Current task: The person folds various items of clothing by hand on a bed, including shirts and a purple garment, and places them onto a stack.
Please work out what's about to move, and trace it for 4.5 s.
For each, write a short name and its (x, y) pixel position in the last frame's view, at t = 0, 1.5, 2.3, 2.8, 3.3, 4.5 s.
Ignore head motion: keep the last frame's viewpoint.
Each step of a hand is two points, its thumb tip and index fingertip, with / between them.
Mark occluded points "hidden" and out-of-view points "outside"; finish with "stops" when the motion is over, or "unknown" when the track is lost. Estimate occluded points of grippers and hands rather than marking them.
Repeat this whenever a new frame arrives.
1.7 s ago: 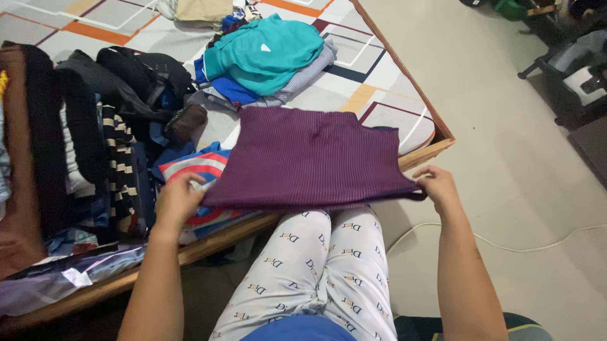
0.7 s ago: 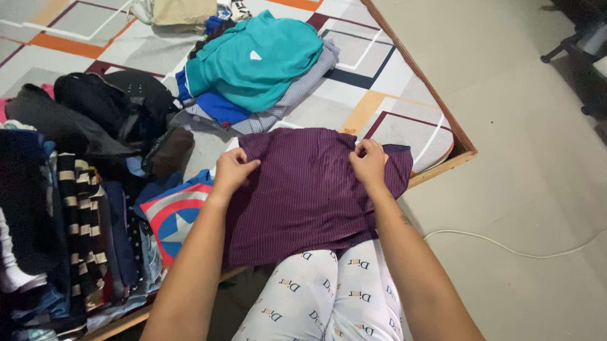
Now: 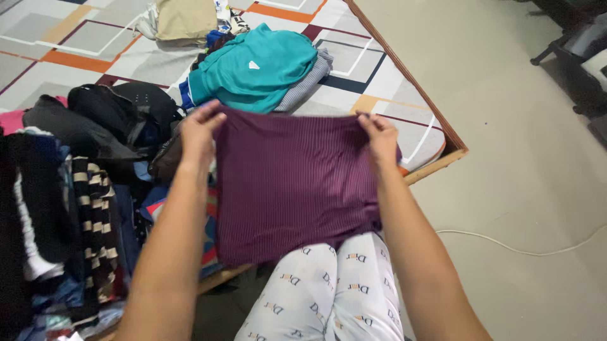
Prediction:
purple striped tank top: (296, 185) (294, 134) (290, 166) (299, 167) (294, 162) (304, 224)
left hand: (226, 117)/(219, 102) (245, 157)/(235, 143) (207, 234)/(213, 227) (215, 164)/(214, 162) (209, 143)/(212, 138) (258, 189)/(272, 170)
right hand: (361, 119)/(362, 121) (370, 146)/(368, 131) (424, 182)/(416, 175) (405, 140)/(395, 139) (394, 131)/(396, 129) (330, 170)/(317, 168)

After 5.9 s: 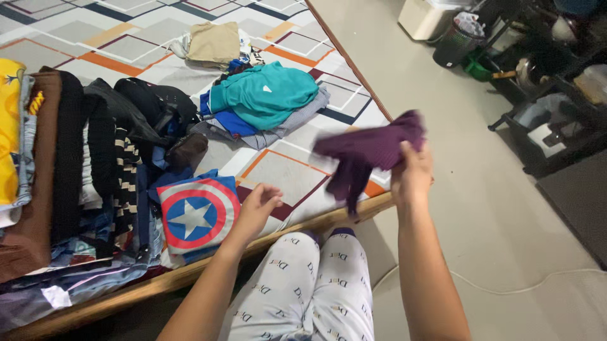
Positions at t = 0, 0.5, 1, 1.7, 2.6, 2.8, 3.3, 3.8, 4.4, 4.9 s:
purple striped tank top: (370, 153) (394, 154) stops
teal shirt with white trim: (264, 93) (264, 93) (269, 85) (277, 142) (270, 182) (271, 187) (272, 184) (283, 204) (245, 220) (329, 198)
left hand: (277, 196)/(277, 191) (251, 206)/(246, 189) (254, 204)/(251, 182) (246, 206)/(237, 189) (243, 218)/(244, 208) (242, 237)/(246, 222) (251, 240)/(252, 225) (278, 260)/(272, 230) (201, 218)/(226, 206) (195, 222)/(197, 214)
right hand: (403, 145)/(406, 131) (348, 168)/(354, 162) (267, 131)/(266, 114) (251, 208)/(255, 204) (261, 226)/(255, 232) (272, 216)/(281, 206) (273, 219)/(274, 210) (271, 188)/(273, 171) (274, 230)/(272, 210) (482, 214)/(506, 171)

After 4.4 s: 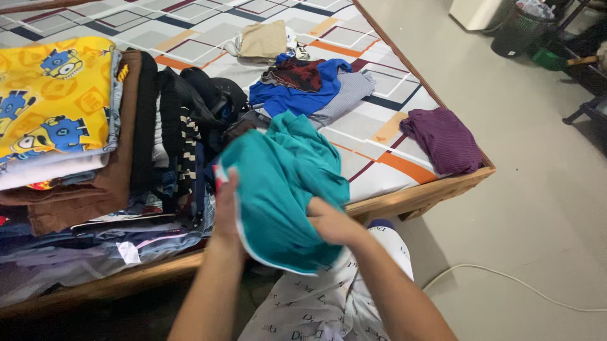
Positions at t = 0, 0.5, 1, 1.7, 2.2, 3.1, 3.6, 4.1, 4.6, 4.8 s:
teal shirt with white trim: (285, 194) (365, 170) (330, 192) (351, 197) (308, 189) (350, 72) (418, 144) (330, 198) (389, 177) (341, 191)
left hand: (245, 179)/(267, 174) (240, 196)/(241, 190) (321, 195)/(326, 197) (352, 237)/(353, 226) (253, 162)/(273, 152) (336, 81)/(353, 48) (316, 228)/(351, 192) (329, 147)/(342, 156) (382, 168)/(401, 162) (332, 133)/(330, 133)
right hand: (311, 206)/(309, 187) (533, 158)/(562, 114) (311, 214)/(306, 213) (323, 166)/(328, 149) (333, 221)/(331, 193) unknown

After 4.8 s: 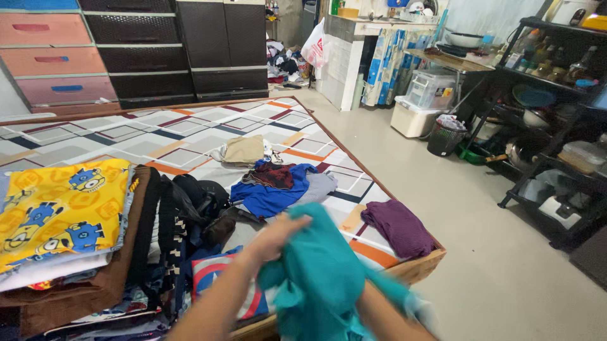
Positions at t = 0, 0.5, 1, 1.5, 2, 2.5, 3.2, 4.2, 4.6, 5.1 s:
teal shirt with white trim: (322, 275) (341, 182) (354, 243) (318, 274) (347, 254) (335, 219) (320, 253) (314, 254) (329, 208) (335, 219)
left hand: (311, 221)/(309, 220) (301, 204)/(304, 190) (250, 202)/(259, 194) (289, 255)/(298, 260) (305, 288)/(278, 249) (196, 203)/(210, 192) (271, 233)/(259, 214) (244, 262)/(255, 261) (238, 172)/(252, 168) (222, 131)/(231, 142)
right hand: (309, 262)/(306, 246) (481, 141)/(478, 136) (497, 142)/(503, 140) (348, 255)/(347, 251) (367, 232)/(360, 221) (530, 214)/(518, 201) (397, 214)/(405, 209) (394, 262)/(386, 259) (455, 195)/(432, 190) (491, 125)/(471, 131)

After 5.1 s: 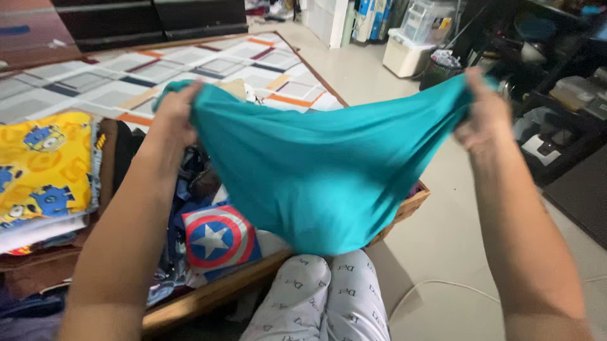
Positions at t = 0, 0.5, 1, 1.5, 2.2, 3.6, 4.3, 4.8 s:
teal shirt with white trim: (322, 166) (326, 146) (302, 156) (360, 182) (347, 165) (309, 166) (305, 186) (305, 190)
left hand: (197, 75)/(209, 88) (149, 48)/(166, 53) (224, 80)/(220, 74) (298, 186)/(301, 179) (238, 122)/(236, 120) (204, 200)/(211, 194) (207, 198)/(207, 191) (231, 213)/(225, 210)
right hand: (484, 63)/(462, 72) (518, 63)/(495, 65) (383, 149)/(385, 136) (483, 91)/(492, 79) (397, 74)/(421, 47) (423, 210)/(421, 201) (409, 150)/(402, 149) (382, 202)/(387, 200)

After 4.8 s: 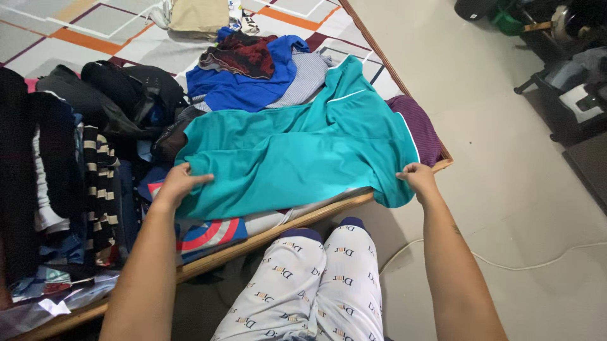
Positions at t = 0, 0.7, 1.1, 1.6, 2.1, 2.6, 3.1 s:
teal shirt with white trim: (303, 156) (309, 147) (328, 18) (320, 131) (316, 146) stops
left hand: (210, 179)/(203, 172) (201, 164)/(203, 160) outside (211, 157)/(192, 147) (212, 190)/(188, 170) (186, 171)/(176, 164) (185, 167)/(176, 161)
right hand: (396, 175)/(402, 172) (419, 151)/(420, 159) outside (447, 135)/(461, 139) (439, 168)/(445, 163) (434, 165)/(441, 158) (439, 156)/(443, 155)

